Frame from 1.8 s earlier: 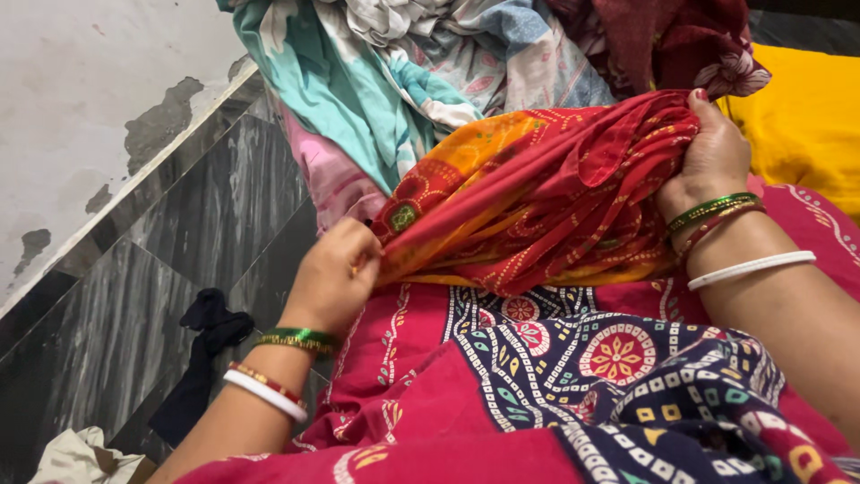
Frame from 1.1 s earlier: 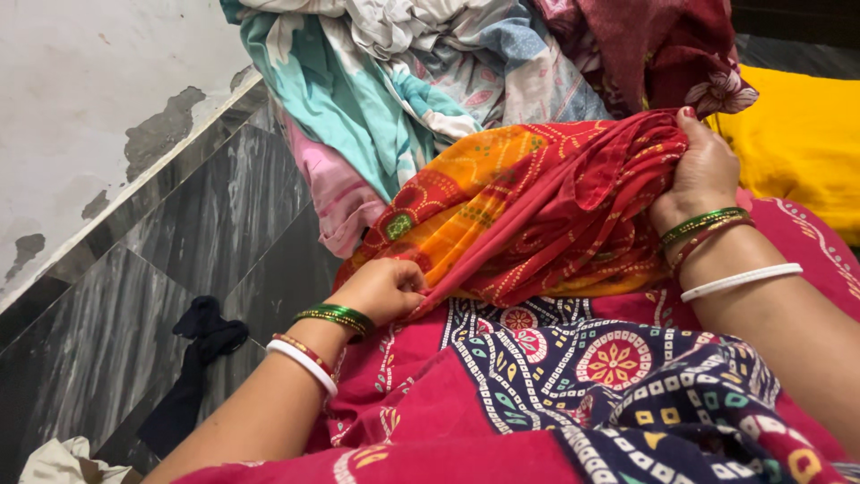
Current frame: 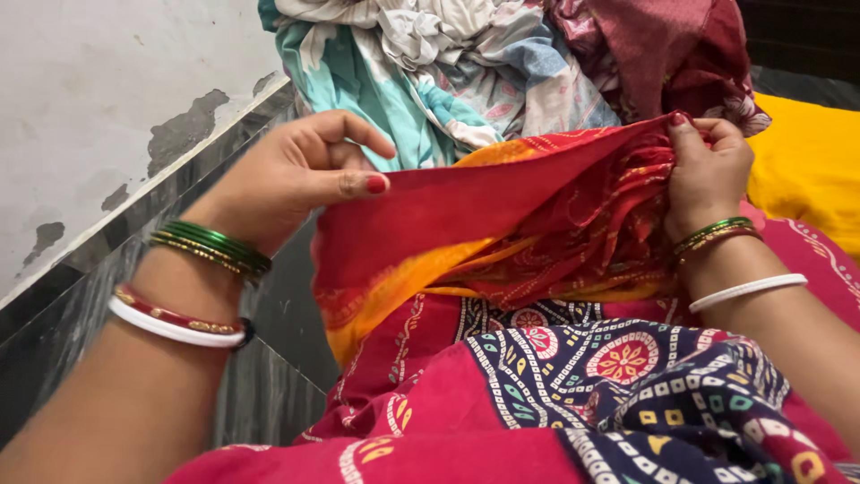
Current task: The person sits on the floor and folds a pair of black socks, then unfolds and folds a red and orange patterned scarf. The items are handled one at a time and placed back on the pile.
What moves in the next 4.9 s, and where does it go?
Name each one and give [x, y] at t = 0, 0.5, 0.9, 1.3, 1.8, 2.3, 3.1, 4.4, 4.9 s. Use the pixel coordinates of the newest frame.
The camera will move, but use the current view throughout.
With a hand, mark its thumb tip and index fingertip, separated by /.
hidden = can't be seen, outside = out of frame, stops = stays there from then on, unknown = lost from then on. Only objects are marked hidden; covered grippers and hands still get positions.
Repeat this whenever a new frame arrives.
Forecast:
red and orange patterned scarf: [511, 215] [468, 177] [463, 198] [477, 213] [487, 241] [475, 245] [510, 209] [462, 206] [459, 202]
left hand: [379, 180]/[389, 162] [201, 151]/[210, 143] [224, 222]/[220, 225] [232, 181]/[237, 178] [415, 127]/[405, 133] [445, 149]/[439, 158] [372, 194]/[386, 207] [283, 153]/[280, 141] [210, 187]/[205, 185]
right hand: [678, 116]/[679, 123] [621, 32]/[627, 35] [614, 42]/[618, 45] [676, 90]/[675, 98] [505, 161]/[521, 168] [484, 155]/[473, 161] [623, 70]/[616, 69] [559, 85]/[559, 82] [628, 48]/[623, 53]

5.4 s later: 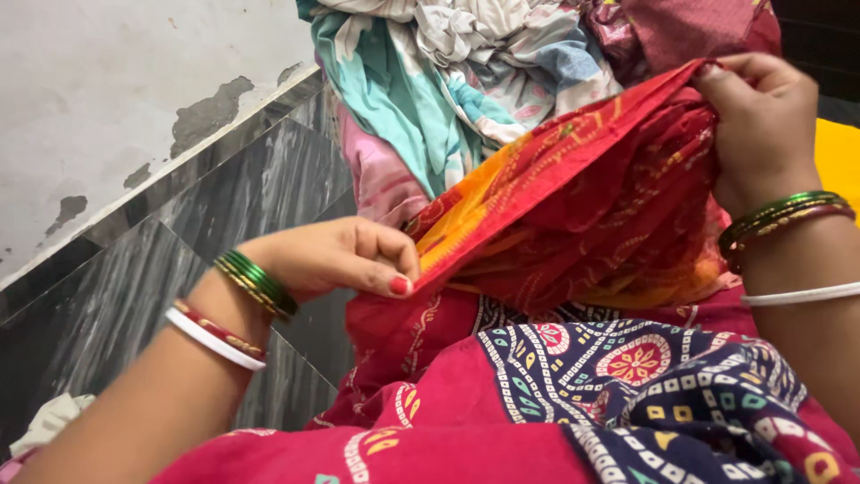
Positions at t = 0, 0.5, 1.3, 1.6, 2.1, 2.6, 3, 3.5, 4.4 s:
red and orange patterned scarf: [564, 215] [546, 221] [479, 254] [480, 249] [500, 196] [526, 216] [465, 184] [478, 216] [513, 211]
left hand: [392, 288]/[400, 288] [350, 233]/[357, 235] [481, 140]/[482, 138] [484, 155]/[480, 155] [276, 128]/[292, 149] [361, 216]/[362, 238] [230, 69]/[223, 64] [287, 101]/[281, 113] [438, 167]/[423, 164]
right hand: [705, 68]/[696, 70] [712, 101]/[707, 106] [480, 170]/[504, 166] [493, 168]/[483, 164] [678, 78]/[673, 79] [683, 85]/[680, 85] [637, 77]/[637, 76] [642, 68]/[649, 91] [603, 99]/[594, 98]

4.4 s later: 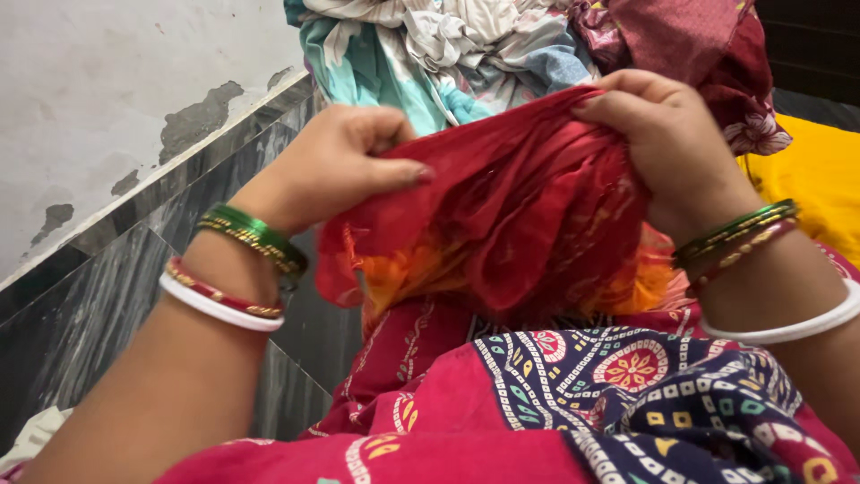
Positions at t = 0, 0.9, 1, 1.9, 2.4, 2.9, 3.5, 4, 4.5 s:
red and orange patterned scarf: [504, 215] [519, 209] [518, 209] [491, 219] [347, 218] [456, 204] [411, 246] [369, 246] [459, 231]
left hand: [428, 172]/[413, 169] [336, 140]/[347, 106] [335, 160]/[351, 137] [231, 153]/[241, 161] outside/[155, 38] [449, 135]/[423, 114] [320, 79]/[315, 74] [97, 51]/[49, 26] [440, 116]/[447, 97]
right hand: [591, 104]/[582, 103] [660, 106]/[652, 106] [660, 106]/[652, 105] [594, 87]/[575, 95] [419, 52]/[416, 40] [459, 104]/[454, 60] [498, 125]/[496, 85] [551, 94]/[552, 58] [481, 115]/[460, 60]

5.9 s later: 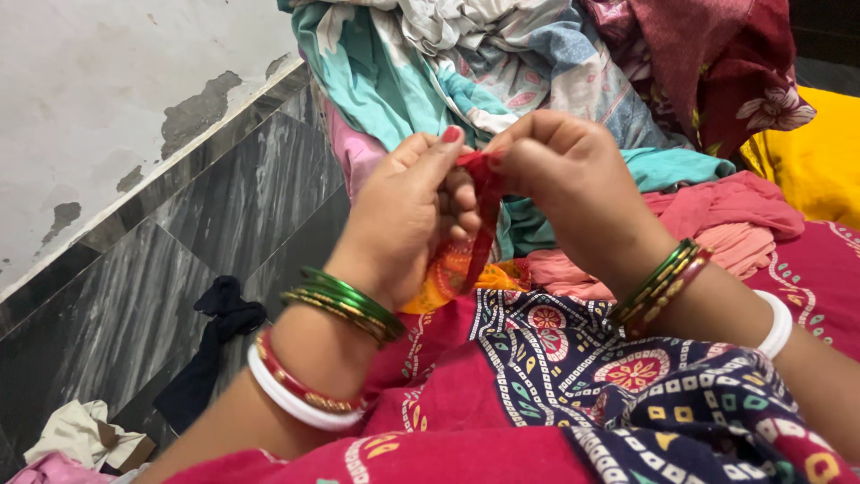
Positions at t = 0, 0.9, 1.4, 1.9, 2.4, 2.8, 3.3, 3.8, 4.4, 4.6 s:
red and orange patterned scarf: [464, 249] [431, 228] [439, 225] [466, 242] [462, 222] [469, 223] [476, 224] [421, 207] [443, 208] [470, 214]
left hand: [453, 146]/[458, 164] [468, 130]/[472, 134] [475, 140]/[473, 121] [478, 202]/[473, 184] [422, 208]/[405, 200] [416, 234]/[422, 222] [416, 251]/[416, 242] [320, 178]/[322, 179] [391, 208]/[386, 187] [427, 222]/[432, 208]
right hand: [500, 149]/[493, 156] [506, 139]/[503, 132] [504, 151]/[503, 154] [519, 145]/[518, 132] [549, 95]/[562, 84] [542, 96]/[556, 85] [535, 99]/[549, 86] [562, 86]/[567, 75] [546, 82]/[541, 71] [547, 82]/[542, 71]

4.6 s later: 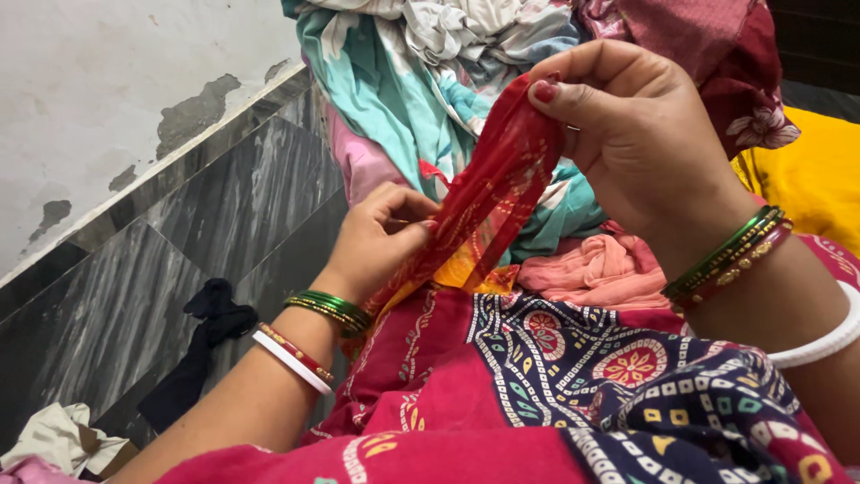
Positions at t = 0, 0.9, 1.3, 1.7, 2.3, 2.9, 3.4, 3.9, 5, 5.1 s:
red and orange patterned scarf: [470, 215] [443, 216] [462, 231] [505, 229] [516, 227] [520, 214] [533, 205] [533, 208] [504, 207] [508, 207]
left hand: [425, 224]/[430, 209] [352, 184]/[359, 193] [318, 230]/[317, 247] [406, 219]/[417, 222] [442, 213]/[446, 215] [448, 249]/[437, 237] [467, 227]/[464, 213] [477, 226]/[477, 216] [419, 195]/[414, 196] [425, 204]/[417, 207]
right hand: [552, 86]/[548, 75] [589, 67]/[582, 56] [715, 80]/[714, 85] [767, 102]/[785, 123] [743, 57]/[740, 55] [627, 32]/[630, 25] [632, 35]/[634, 27] [632, 36]/[633, 29] [674, 38]/[681, 27] [677, 45]/[686, 31]

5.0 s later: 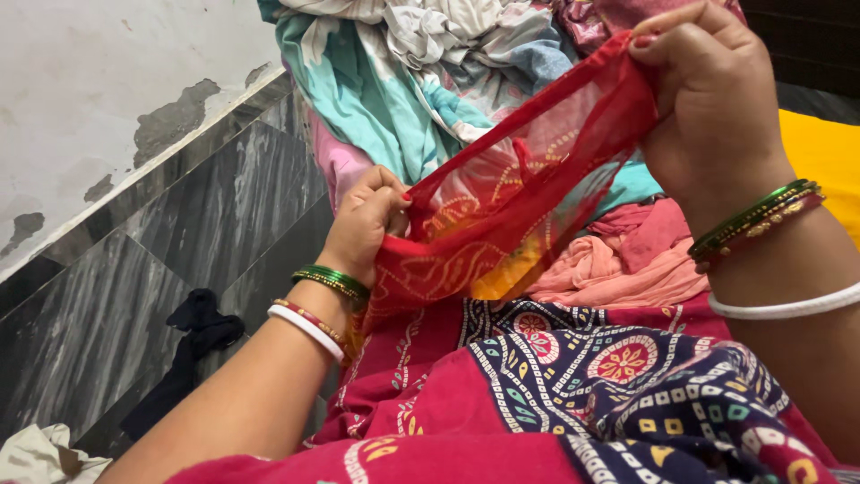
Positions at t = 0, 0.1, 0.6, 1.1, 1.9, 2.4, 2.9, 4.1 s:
red and orange patterned scarf: [490, 208] [495, 209] [497, 226] [496, 220] [543, 234] [552, 230] [481, 218] [458, 263]
left hand: [407, 198]/[402, 199] [413, 207]/[405, 210] [416, 245]/[403, 235] [391, 255]/[381, 249] [495, 263]/[499, 297] [472, 251]/[475, 263] [352, 218]/[336, 227] [456, 205]/[459, 200]
right hand: [651, 41]/[658, 31] [655, 48]/[662, 35] [679, 93]/[687, 84] [673, 89]/[681, 79] [695, 88]/[706, 78] [710, 99]/[723, 90] [672, 97]/[678, 89] [480, 200]/[456, 188]

